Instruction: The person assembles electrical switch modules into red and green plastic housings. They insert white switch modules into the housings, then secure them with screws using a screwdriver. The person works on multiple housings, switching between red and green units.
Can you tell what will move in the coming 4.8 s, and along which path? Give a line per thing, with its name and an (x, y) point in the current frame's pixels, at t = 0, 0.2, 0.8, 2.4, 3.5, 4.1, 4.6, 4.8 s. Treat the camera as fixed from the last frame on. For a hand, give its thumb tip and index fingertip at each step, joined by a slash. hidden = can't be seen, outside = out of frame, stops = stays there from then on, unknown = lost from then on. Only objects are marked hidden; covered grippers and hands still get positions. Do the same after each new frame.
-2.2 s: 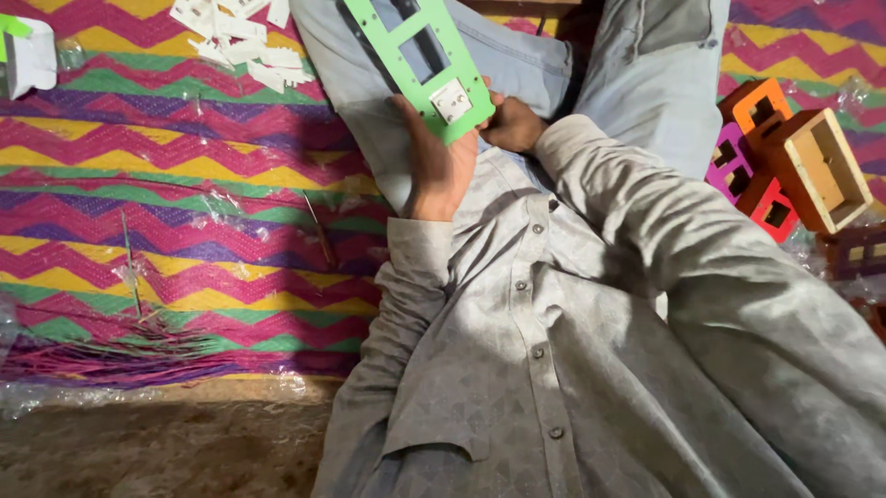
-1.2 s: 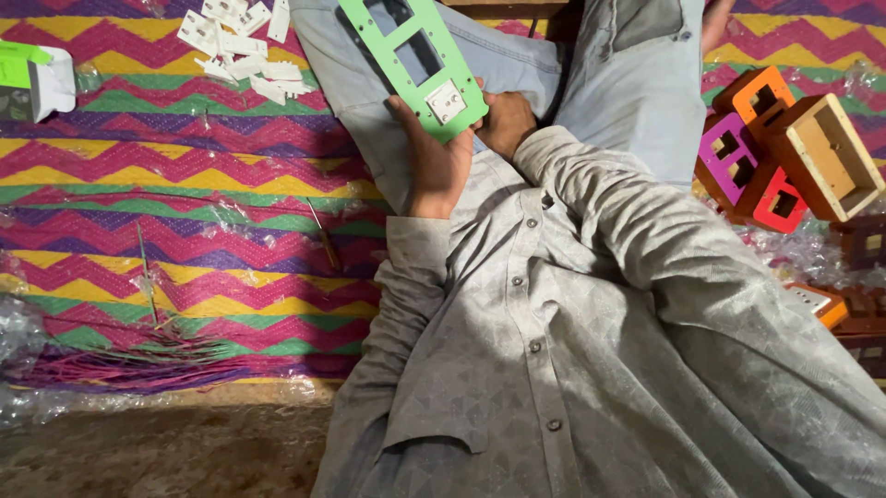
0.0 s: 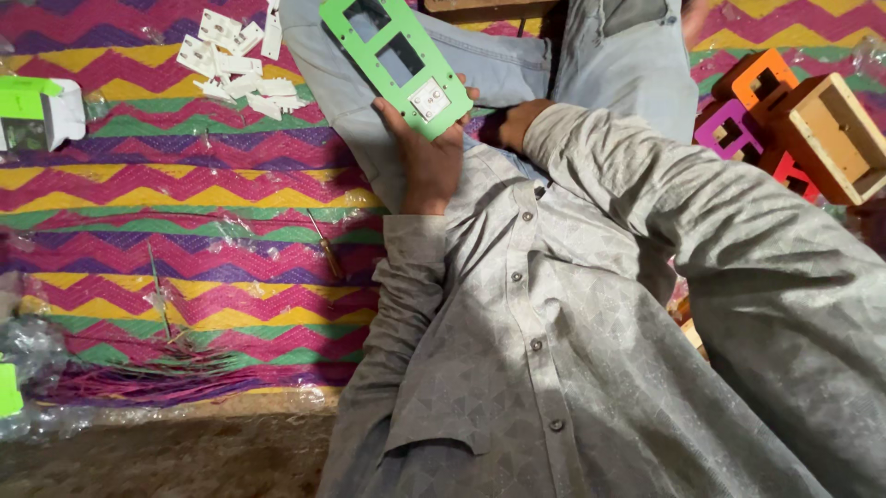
green faceplate with white socket: (397, 59) (400, 59) (402, 56) (403, 54) (417, 47) (429, 44) (414, 46) (409, 48)
left hand: (390, 103)/(440, 69) (411, 97)/(443, 71) (409, 95)/(444, 68) (381, 96)/(446, 68) (403, 90)/(453, 73) (405, 78)/(454, 69) (398, 92)/(450, 75) (394, 86)/(447, 61)
right hand: (498, 143)/(488, 140) (509, 143)/(498, 143) (477, 138)/(464, 129) (475, 131)/(466, 122) unknown

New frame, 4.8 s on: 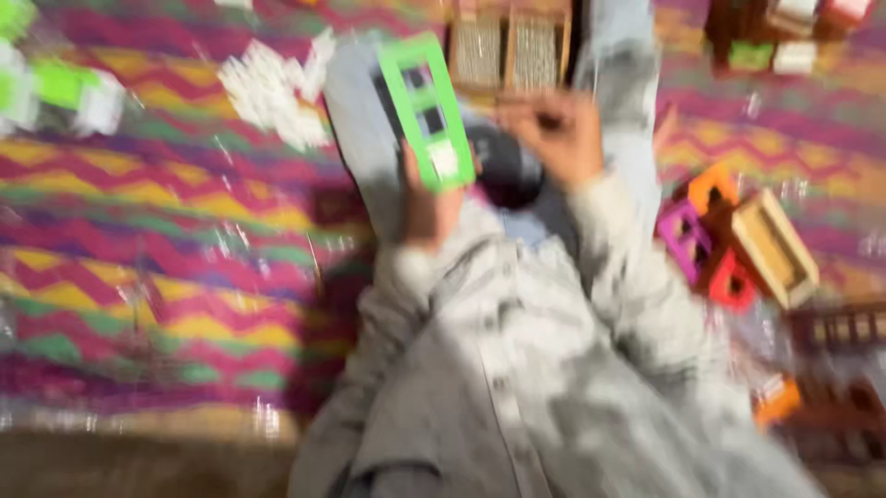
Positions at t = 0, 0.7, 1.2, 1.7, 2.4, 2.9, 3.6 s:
green faceplate with white socket: (426, 113) (436, 103) (436, 103) (433, 106) (415, 105) stops
left hand: (408, 141)/(456, 130) (412, 133)/(454, 127) (411, 133)/(453, 123) (406, 135)/(452, 125) (433, 154)/(420, 126) (388, 138)/(438, 123) (381, 139)/(427, 123)
right hand: (512, 118)/(509, 109) (473, 151)/(471, 139) (475, 151)/(474, 137) (468, 166)/(474, 150) (459, 177)/(462, 144) (456, 179)/(455, 154) (455, 179)/(461, 151)

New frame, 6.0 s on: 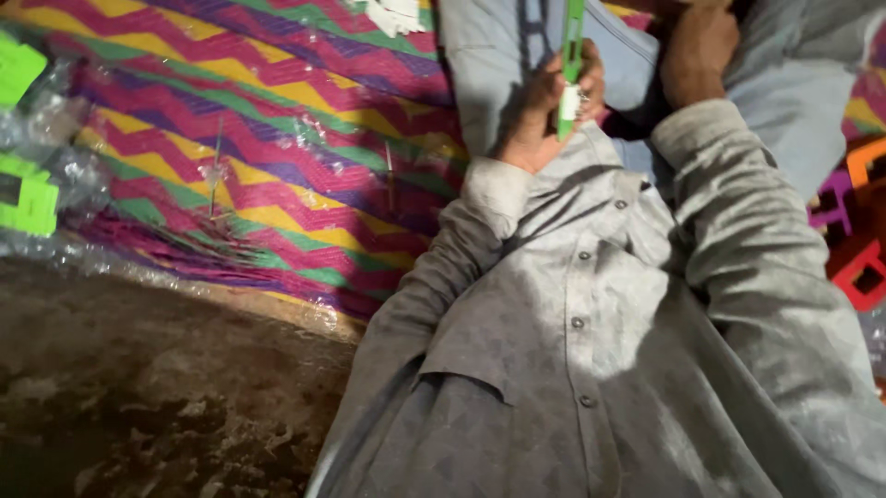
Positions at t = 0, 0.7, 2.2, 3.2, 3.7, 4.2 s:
green faceplate with white socket: (570, 66) (585, 49) (610, 20) (605, 38) (599, 40) (598, 42)
left hand: (555, 89)/(592, 58) (584, 77)/(601, 57) (612, 65)/(618, 36) (621, 89)/(593, 52) (615, 92)/(588, 55) (612, 93)/(585, 57)
right hand: outside (698, 31)/(708, 20) (700, 4)/outside (642, 102)/(652, 88) (633, 106)/(653, 99) (637, 101)/(654, 97)

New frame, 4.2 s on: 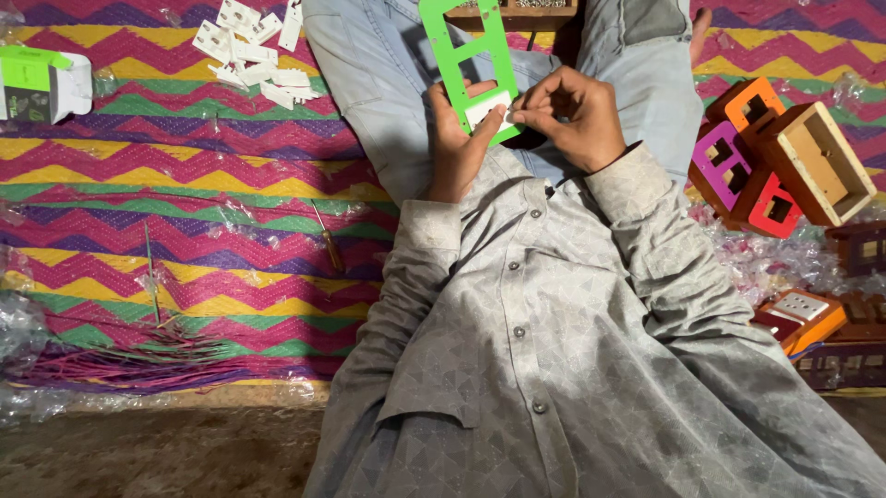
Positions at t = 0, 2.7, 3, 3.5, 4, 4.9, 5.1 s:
green faceplate with white socket: (473, 69) (463, 100) stops
left hand: (501, 109)/(468, 84) (414, 67)/(465, 47) (416, 65)/(467, 43) (418, 62)/(466, 38) (419, 63)/(460, 34) (410, 66)/(450, 36) (408, 66)/(451, 34)
right hand: (521, 112)/(534, 105) outside outside (493, 48)/(489, 32) (483, 52)/(479, 38) (472, 81)/(475, 56) (477, 80)/(481, 47)

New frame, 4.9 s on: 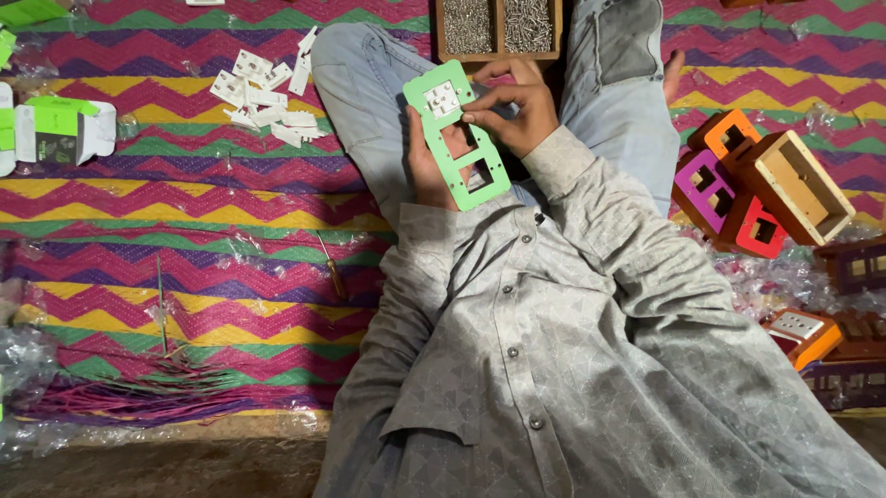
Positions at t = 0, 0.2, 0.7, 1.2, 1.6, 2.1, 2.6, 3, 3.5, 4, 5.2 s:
green faceplate with white socket: (457, 137) (458, 136) (457, 136) (458, 136) (442, 136) (505, 98) (519, 98) (520, 101) (519, 82) (496, 96) (498, 105)
white switch module: hidden hidden hidden hidden hidden hidden hidden (292, 118) (307, 140) (487, 125) (487, 119)
left hand: (408, 110)/(445, 82) (406, 111)/(446, 81) (405, 110)/(445, 81) (407, 112)/(448, 84) (394, 117)/(446, 86) (469, 115)/(489, 95) (479, 113)/(488, 105) (453, 134)/(463, 126) (466, 109)/(480, 101) (457, 110)/(470, 102) (479, 126)/(474, 111)
right hand: (466, 122)/(467, 100) (470, 122)/(472, 92) (468, 127)/(468, 104) (469, 123)/(474, 95) (468, 165)/(470, 103) (535, 84)/(533, 50) unknown

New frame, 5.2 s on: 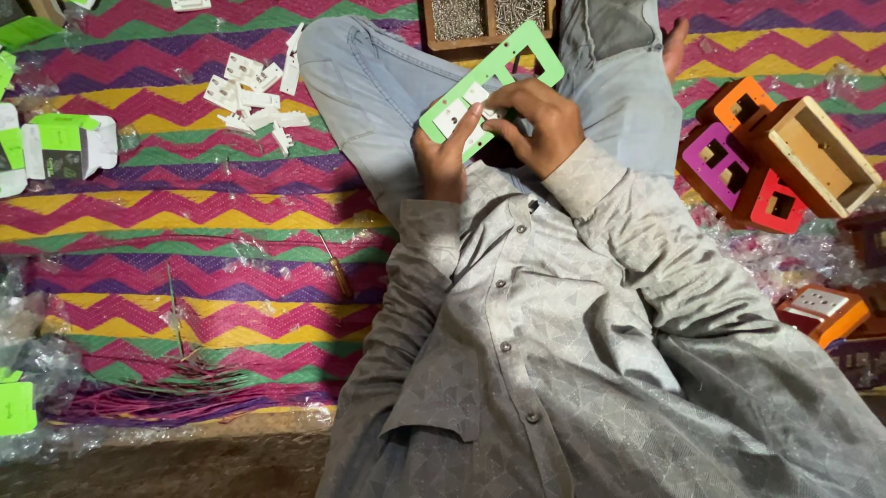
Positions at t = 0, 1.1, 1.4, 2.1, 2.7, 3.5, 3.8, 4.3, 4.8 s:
green faceplate with white socket: (493, 89) (495, 100) (495, 100) (495, 99) (483, 97) (483, 100) (491, 103) (493, 109) (492, 114)
white switch module: (480, 105) (487, 113) (485, 112) (485, 112) (487, 112) (484, 113) (497, 115) stops
left hand: (474, 113)/(468, 97) (481, 113)/(472, 111) (480, 114)/(469, 109) (479, 114)/(469, 108) (485, 115)/(468, 107) (486, 117)/(470, 110) (493, 120)/(477, 114) stops
right hand: (489, 124)/(493, 104) (529, 13)/(530, 5) (526, 10)/(528, 4) unknown

